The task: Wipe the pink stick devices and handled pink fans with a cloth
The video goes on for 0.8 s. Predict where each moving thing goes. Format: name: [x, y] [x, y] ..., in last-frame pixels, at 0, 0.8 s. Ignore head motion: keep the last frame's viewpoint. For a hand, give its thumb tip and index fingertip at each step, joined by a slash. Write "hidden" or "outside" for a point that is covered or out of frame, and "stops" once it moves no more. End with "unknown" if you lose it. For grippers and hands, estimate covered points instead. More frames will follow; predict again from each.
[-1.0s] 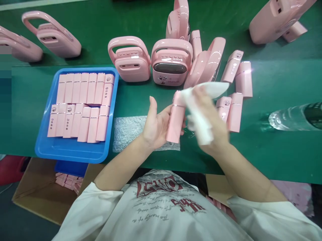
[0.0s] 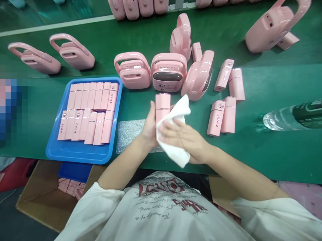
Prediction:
white wiping cloth: [175, 133] [171, 167]
pink stick device: [163, 112] [253, 114]
left hand: [153, 97]/[181, 108] [280, 112]/[266, 92]
right hand: [177, 149]/[160, 141] [163, 167]/[162, 163]

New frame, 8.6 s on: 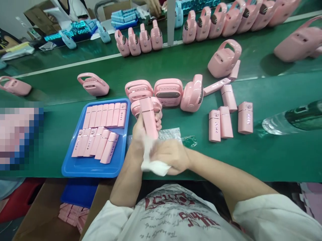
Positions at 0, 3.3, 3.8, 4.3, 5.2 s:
white wiping cloth: [153, 159] hidden [190, 120] [171, 130] [207, 114]
pink stick device: [149, 118] [239, 129] stops
pink stick device: [229, 98] [305, 43] [142, 107] [152, 102] [152, 107]
left hand: [147, 106]/[158, 115] [263, 66]/[261, 69] [162, 103]/[166, 100] [138, 102]/[172, 99] [129, 104]/[170, 97]

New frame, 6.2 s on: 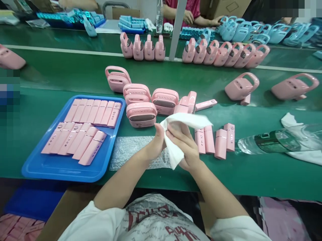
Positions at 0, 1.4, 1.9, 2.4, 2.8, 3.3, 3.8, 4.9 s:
white wiping cloth: [179, 136] [220, 127] [216, 132] [211, 138] [174, 140] [158, 147] [147, 158] [191, 178]
pink stick device: hidden [207, 130] [221, 124] stops
pink fan with handle: [118, 80] hidden [103, 70] [138, 157] [146, 159] [141, 158] [134, 149] [158, 179]
right hand: [176, 143]/[173, 126] [226, 111]/[219, 118] unknown

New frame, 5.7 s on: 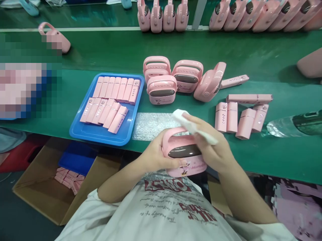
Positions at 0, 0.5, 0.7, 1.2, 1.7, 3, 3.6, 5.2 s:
white wiping cloth: [194, 126] [217, 121] [193, 131] [197, 138] [216, 140] [200, 132] [212, 129] [214, 132]
pink fan with handle: [185, 153] [181, 148] [184, 150] [175, 138] [185, 133] [184, 129] [186, 133] hidden
left hand: [185, 163]/[183, 132] [182, 166]/[177, 128] [187, 167]/[177, 126] [186, 156]/[167, 113] [182, 143]/[179, 117] [163, 113]/[179, 112] [171, 117]/[182, 120] unknown
right hand: [188, 138]/[176, 129] [233, 116]/[206, 113] [199, 140]/[177, 131] [197, 156]/[193, 134] [201, 153]/[213, 131] [182, 150]/[185, 136] [203, 143]/[208, 122] [211, 126]/[217, 132]

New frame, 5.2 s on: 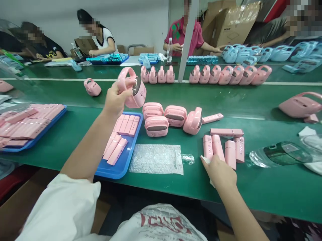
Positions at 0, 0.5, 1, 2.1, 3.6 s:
white wiping cloth: [206, 163] [194, 126] [185, 100] [201, 135] [186, 143]
pink stick device: [208, 147] [189, 116] [176, 94] [175, 104] [175, 104]
pink fan with handle: hidden [151, 89] [150, 88] [160, 103] [160, 103]
pink fan with handle: [156, 126] [156, 126] [156, 126] [172, 149] [167, 144]

